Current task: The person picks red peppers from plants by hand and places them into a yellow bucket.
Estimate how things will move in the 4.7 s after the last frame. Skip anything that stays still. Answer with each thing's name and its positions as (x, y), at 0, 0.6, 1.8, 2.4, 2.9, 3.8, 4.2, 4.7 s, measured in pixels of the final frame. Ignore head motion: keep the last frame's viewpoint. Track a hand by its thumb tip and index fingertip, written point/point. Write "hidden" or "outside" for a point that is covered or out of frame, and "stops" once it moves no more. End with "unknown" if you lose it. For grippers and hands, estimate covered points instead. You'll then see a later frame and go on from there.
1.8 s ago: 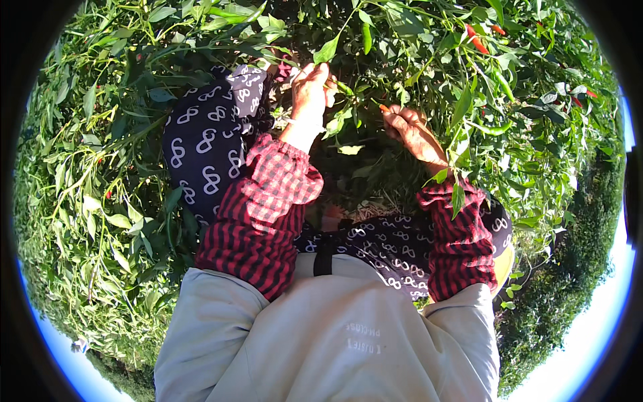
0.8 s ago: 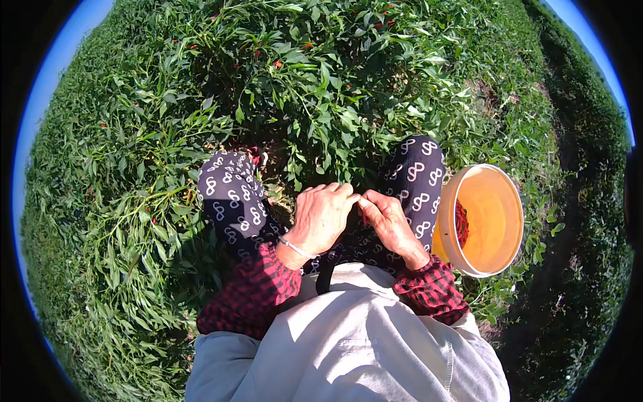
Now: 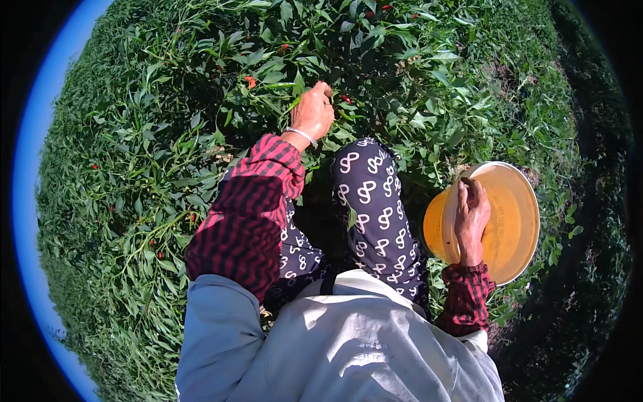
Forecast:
curved orange-red chili pepper: (250, 81) (250, 81) (250, 85) (271, 83) (267, 103) hidden hidden hidden
red chili pepper: hidden hidden hidden (235, 70) (235, 70) (234, 107) hidden hidden
leafy pepper branch: (273, 92) (273, 92) (261, 100) (270, 109) (268, 129) (258, 155) (257, 159) (252, 159)
left hand: (326, 104)/(328, 93) (336, 96)/(337, 87) (233, 94)/(239, 76) (253, 89)/(251, 80) (260, 115)/(254, 109) (227, 125)/(222, 128) (225, 130)/(222, 133) (213, 142)/(218, 144)
right hand: (463, 187)/(465, 182) (344, 97)/(349, 91) (276, 58)/(265, 60) (266, 88)/(264, 79) (267, 91)/(260, 102) (252, 105)/(252, 98) (240, 97)/(244, 101) (245, 91)/(249, 84)

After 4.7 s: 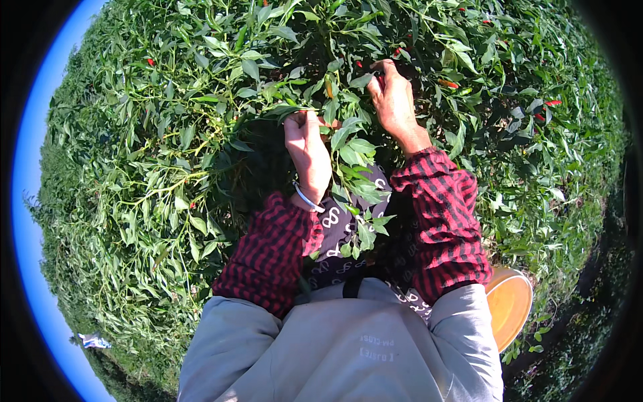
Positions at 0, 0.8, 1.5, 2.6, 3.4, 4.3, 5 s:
red chili pepper: (359, 64) (388, 89) hidden hidden hidden hidden hidden
leafy pepper branch: (347, 156) (316, 149) (319, 141) (345, 123) (354, 118) hidden hidden
left hand: (312, 112)/(316, 116) (308, 124)/(305, 126) (317, 135)/(323, 128) (344, 69)/(350, 61) (368, 59)/(374, 56) (546, 258)/(571, 245) (428, 86)/(427, 76)
right hand: (370, 77)/(376, 72) (396, 76)/(390, 81) (388, 65)/(392, 66) (387, 64)/(390, 62) (383, 54)/(381, 59) (496, 316)/(493, 312) (453, 98)/(457, 90)

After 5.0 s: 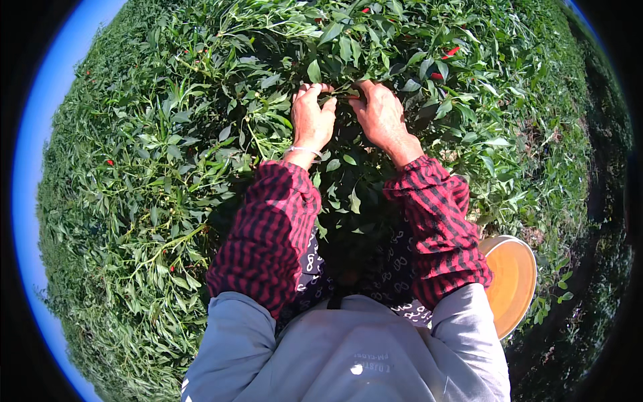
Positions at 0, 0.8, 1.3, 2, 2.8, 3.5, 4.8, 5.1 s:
red chili pepper: hidden hidden hidden (173, 138) (173, 138) (149, 138) hidden hidden
left hand: (333, 101)/(329, 92) (192, 130)/(177, 110) (208, 169)/(187, 162) (142, 191)/(135, 177) (158, 198)/(156, 189) (159, 197)/(157, 187) (190, 70)/(196, 66) (215, 88)/(223, 92)
right hand: (357, 101)/(360, 92) (335, 111)/(343, 98) (191, 143)/(191, 124) (196, 156)/(190, 138) (180, 128)/(186, 120) (164, 140)/(160, 136) (186, 174)/(186, 163) (216, 85)/(218, 88)

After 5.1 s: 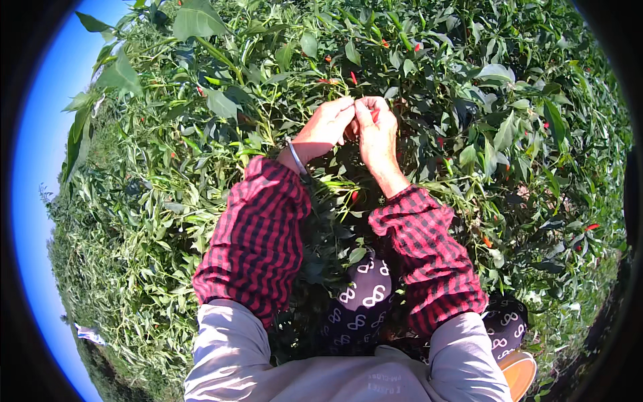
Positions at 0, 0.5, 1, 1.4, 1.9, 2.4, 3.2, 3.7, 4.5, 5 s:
red chili pepper: (355, 197) (355, 197) (355, 197) (355, 197) (355, 197) (355, 197) (355, 197) (355, 197) (355, 197) (368, 201)
left hand: (353, 105)/(357, 113) (351, 110)/(350, 119) (312, 77)/(319, 81) (324, 79)/(332, 79) (318, 94)/(328, 85) (335, 92)/(334, 91) (365, 137)/(358, 125) (375, 156)/(373, 144) (363, 151)/(363, 143) (365, 138)/(354, 116)
right hand: (357, 104)/(355, 107) (365, 84)/(368, 80) (351, 96)/(357, 107) (386, 93)/(381, 106) (323, 72)/(325, 73) (349, 67)/(342, 70) (380, 140)/(384, 130) (381, 116)/(373, 100) (369, 142)/(374, 133) (366, 202)/(369, 189)

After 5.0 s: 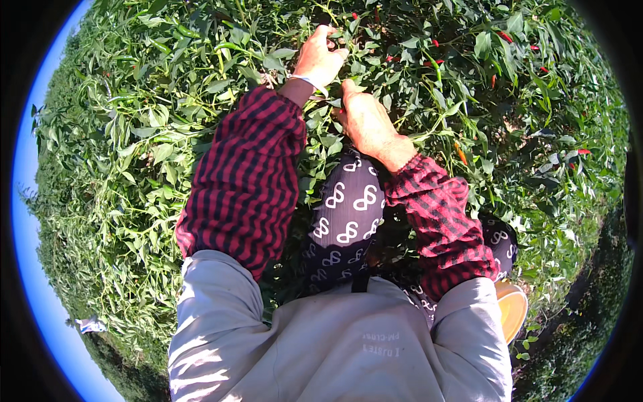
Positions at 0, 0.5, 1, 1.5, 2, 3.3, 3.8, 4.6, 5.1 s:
red chili pepper: (349, 103) (370, 104) hidden hidden hidden hidden hidden hidden hidden
red chili pepper: hidden hidden hidden hidden hidden (416, 47) (445, 54) hidden hidden
left hand: (345, 50)/(333, 31) (347, 51)/(346, 31) (462, 189)/(461, 184) (465, 140)/(458, 133) (496, 98)/(505, 91) (407, 59)/(404, 52) (421, 71)/(424, 64) (445, 118)/(441, 99) (436, 126)/(434, 111)
right hand: (347, 110)/(350, 97) (382, 108)/(373, 112) (525, 311)/(523, 306) (564, 315)/(570, 294) unknown

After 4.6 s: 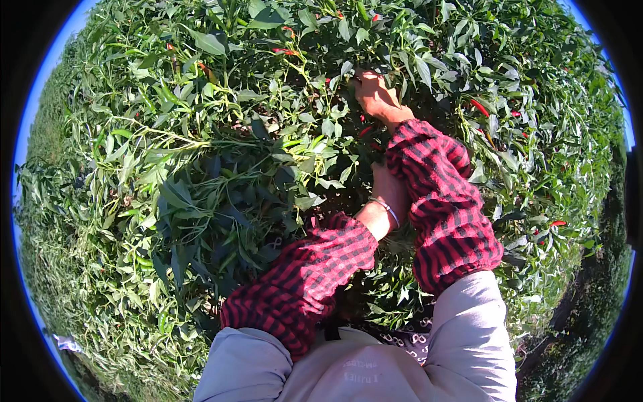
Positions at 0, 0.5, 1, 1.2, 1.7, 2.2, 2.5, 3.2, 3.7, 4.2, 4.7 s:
left hand: (415, 183)/(412, 162) (404, 193)/(403, 177) (398, 200)/(392, 196) (401, 201)/(395, 200) (390, 211)/(385, 209) (386, 223)/(381, 217) (384, 227)/(379, 220) (388, 220)/(384, 215) (384, 212)/(380, 211) (392, 187)/(393, 180) (395, 180)/(389, 174)
right hand: (348, 82)/(351, 76) (372, 98)/(376, 103) (362, 141)/(359, 142) (346, 146)/(348, 147) (387, 101)/(383, 105) (358, 112)/(355, 115) (360, 116)/(356, 119) (384, 136)/(378, 136) (369, 156)/(378, 150) (444, 154)/(436, 154) (439, 164)/(431, 177)

